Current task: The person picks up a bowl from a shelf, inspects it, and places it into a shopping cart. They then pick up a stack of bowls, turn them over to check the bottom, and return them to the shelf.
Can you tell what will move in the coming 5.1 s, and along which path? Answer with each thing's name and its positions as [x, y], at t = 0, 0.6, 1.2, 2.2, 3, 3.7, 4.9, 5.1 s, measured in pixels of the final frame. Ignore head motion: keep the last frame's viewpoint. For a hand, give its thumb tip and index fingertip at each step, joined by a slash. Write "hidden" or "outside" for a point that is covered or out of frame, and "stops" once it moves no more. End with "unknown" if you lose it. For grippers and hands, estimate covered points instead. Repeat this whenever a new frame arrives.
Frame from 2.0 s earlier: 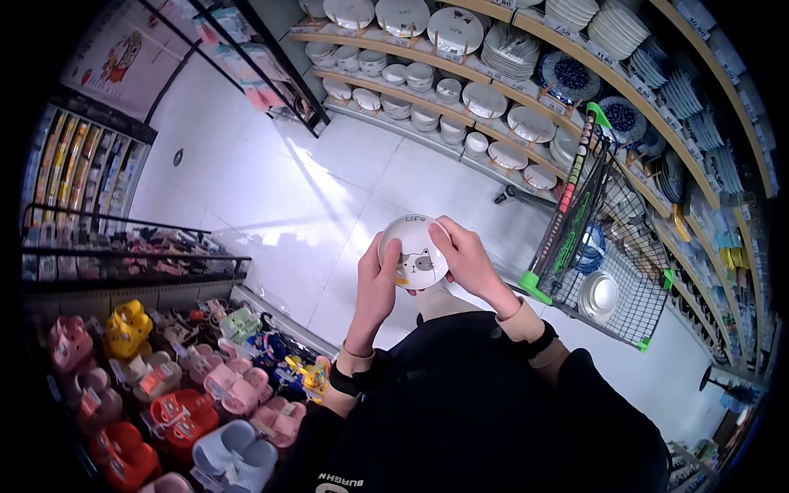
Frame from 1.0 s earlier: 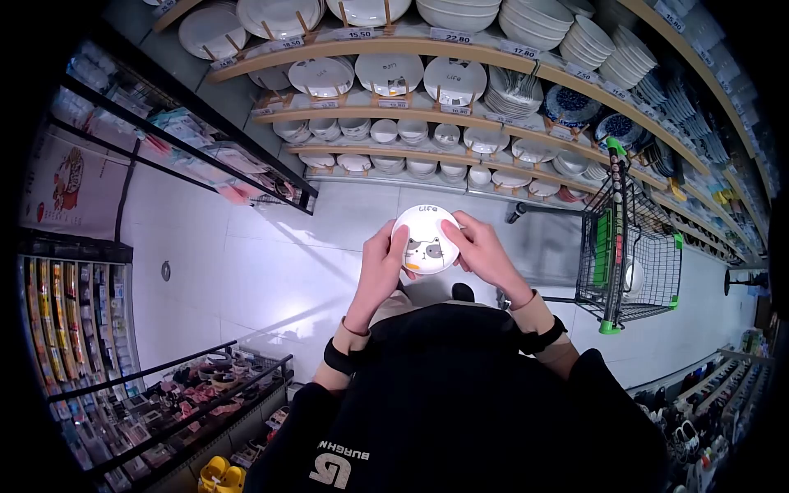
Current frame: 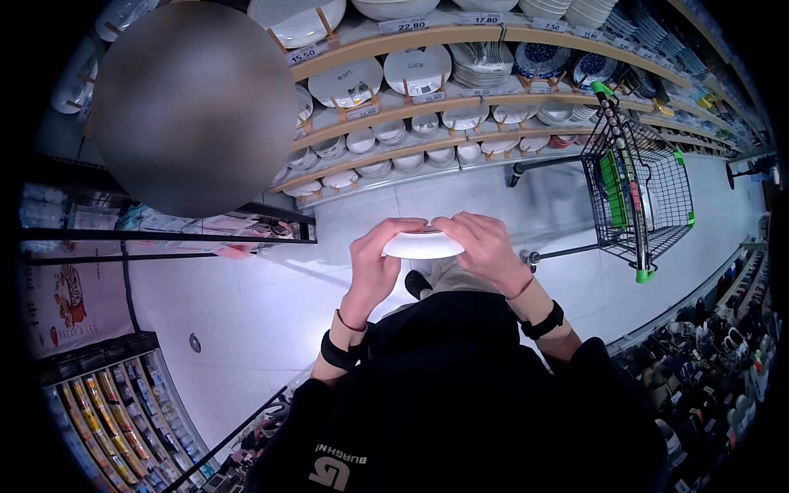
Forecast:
small white cat-print dish: [423, 244] [430, 159] [428, 135] [428, 124] [433, 123] [420, 125] stops
left hand: [404, 236]/[415, 226] [422, 155]/[422, 161] [419, 138]/[415, 139] [423, 130]/[414, 131] [430, 116]/[420, 110] [418, 108]/[412, 112] stops
right hand: [449, 237]/[440, 219] [447, 158]/[447, 156] [440, 137]/[443, 134] [437, 127]/[439, 131] [441, 133]/[445, 133] [426, 126]/[436, 129] [422, 124]/[436, 136] [424, 125]/[434, 137]

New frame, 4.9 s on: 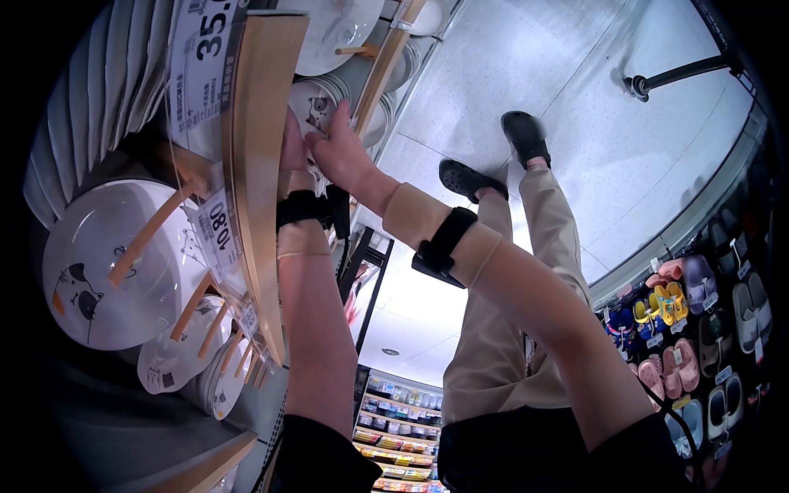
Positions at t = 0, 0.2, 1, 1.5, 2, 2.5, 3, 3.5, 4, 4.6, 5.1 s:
left hand: [275, 99]/[281, 97] [272, 98]/[278, 96] [266, 94]/[276, 92] [267, 105]/[284, 99] [271, 105]/[292, 94] [262, 105]/[281, 98] [265, 100]/[279, 100] [285, 94]/[285, 96] [295, 100]/[292, 97] [283, 97]/[280, 94] [283, 94]/[279, 95]
right hand: [307, 133]/[350, 96] [310, 131]/[350, 99] [306, 126]/[352, 94] [309, 119]/[349, 74] [315, 117]/[334, 77] [312, 115]/[332, 79] [320, 121]/[329, 101] [304, 127]/[351, 89] [304, 117]/[346, 76] [315, 116]/[326, 86] [321, 110]/[329, 90]

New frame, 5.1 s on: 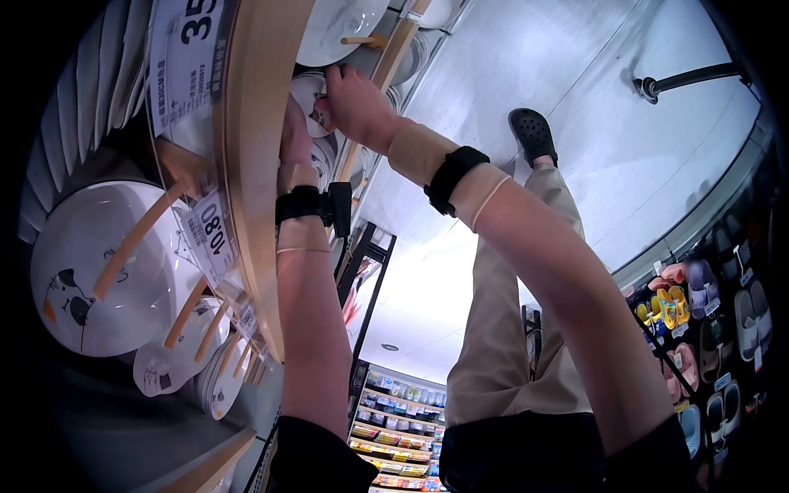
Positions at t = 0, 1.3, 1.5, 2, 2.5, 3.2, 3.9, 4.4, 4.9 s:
left hand: [285, 85]/[281, 87] [286, 89]/[283, 89] [277, 85]/[275, 91] [271, 87]/[279, 91] [270, 88]/[287, 90] [276, 96]/[271, 99] [454, 307]/[451, 295] [474, 365]/[477, 356] [478, 370]/[482, 358]
right hand: [325, 102]/[334, 82] [340, 128]/[339, 74] [331, 138]/[335, 72] [316, 118]/[335, 66] [316, 109]/[338, 73] [329, 121]/[346, 69] [574, 220]/[577, 207] [663, 224]/[664, 211] [615, 337]/[616, 317]

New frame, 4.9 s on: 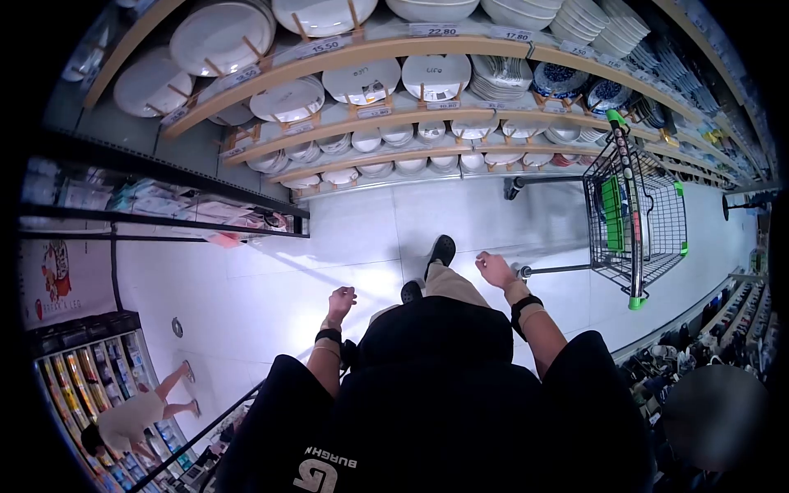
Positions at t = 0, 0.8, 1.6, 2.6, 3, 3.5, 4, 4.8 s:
left hand: [352, 287]/[353, 290] [351, 330]/[351, 335] [537, 296]/[534, 293] [656, 278]/[658, 271] [657, 274]/[660, 263] [678, 238]/[676, 235] [637, 229]/[631, 227] [633, 229]/[629, 226]
right hand: [477, 262]/[479, 258] [500, 329]/[503, 327] [551, 385]/[550, 384] [625, 343]/[622, 342] [683, 271]/[681, 269] [654, 231]/[653, 228] [649, 232]/[647, 232] [645, 230]/[643, 221]

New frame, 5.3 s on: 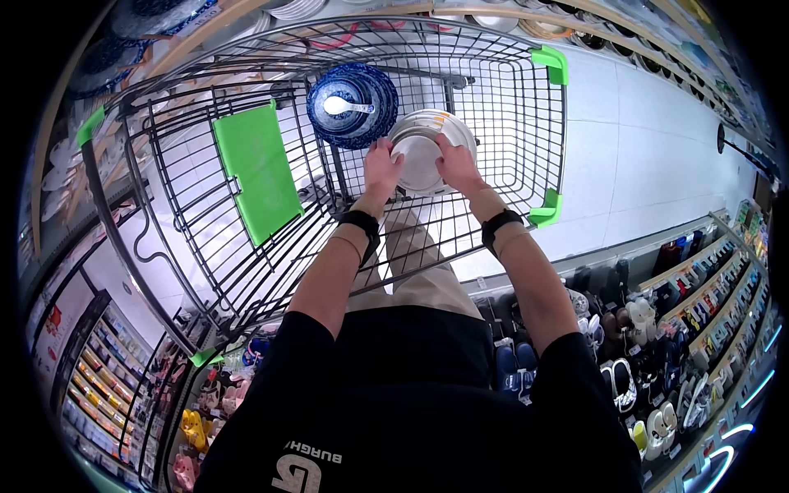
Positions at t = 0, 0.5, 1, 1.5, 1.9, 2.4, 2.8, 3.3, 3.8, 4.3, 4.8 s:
white cat-print bowl: [417, 163] [414, 163] [399, 199] [326, 351] [290, 422] [269, 457] [245, 438] outside outside [356, 411] [366, 360]
left hand: [401, 155]/[391, 147] [403, 168]/[401, 155] [367, 197]/[366, 175] [350, 448]/[249, 457] outside [219, 492]/[216, 482] [219, 449]/[201, 422] outside outside [310, 395]/[302, 353] [346, 354]/[354, 288]
right hand: [440, 157]/[436, 143] [438, 161]/[442, 147] [404, 205]/[403, 183] [335, 282]/[306, 263] [296, 350]/[264, 332] [259, 430]/[239, 393] [265, 457]/[247, 441] outside outside [404, 461]/[408, 424] [436, 403]/[419, 412]

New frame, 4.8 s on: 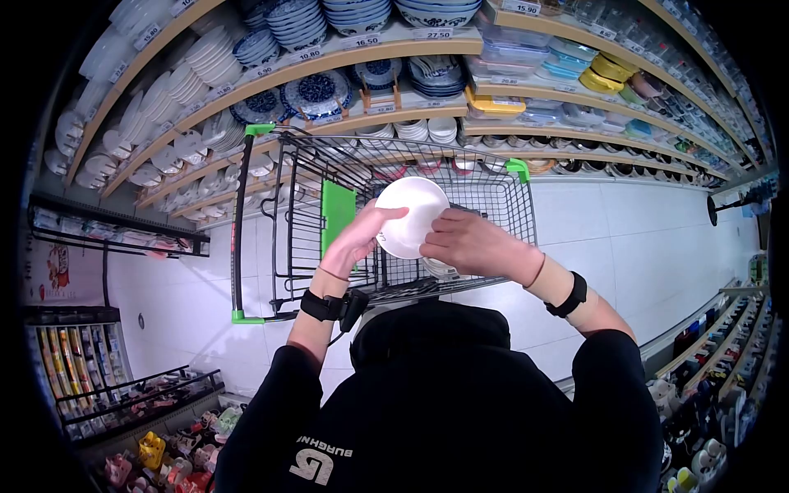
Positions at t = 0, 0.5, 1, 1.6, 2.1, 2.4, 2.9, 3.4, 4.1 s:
white cat-print bowl: [412, 217] [408, 211] [407, 200] [407, 175] [410, 175] [405, 175] [401, 173] [407, 173] [433, 174]
left hand: [406, 203]/[410, 204] [373, 194]/[407, 173] [360, 174]/[408, 172] [366, 157]/[415, 146] [368, 157]/[415, 148] [367, 157]/[412, 150] [349, 165]/[403, 154] [401, 175]/[380, 143] [464, 199]/[396, 130]
right hand: [444, 255]/[434, 253] [420, 235]/[416, 209] [416, 221]/[410, 187] [428, 149]/[418, 159] [429, 145]/[418, 153] [422, 161]/[415, 163] [417, 218]/[416, 201] [421, 219]/[418, 194] [488, 185]/[446, 163]

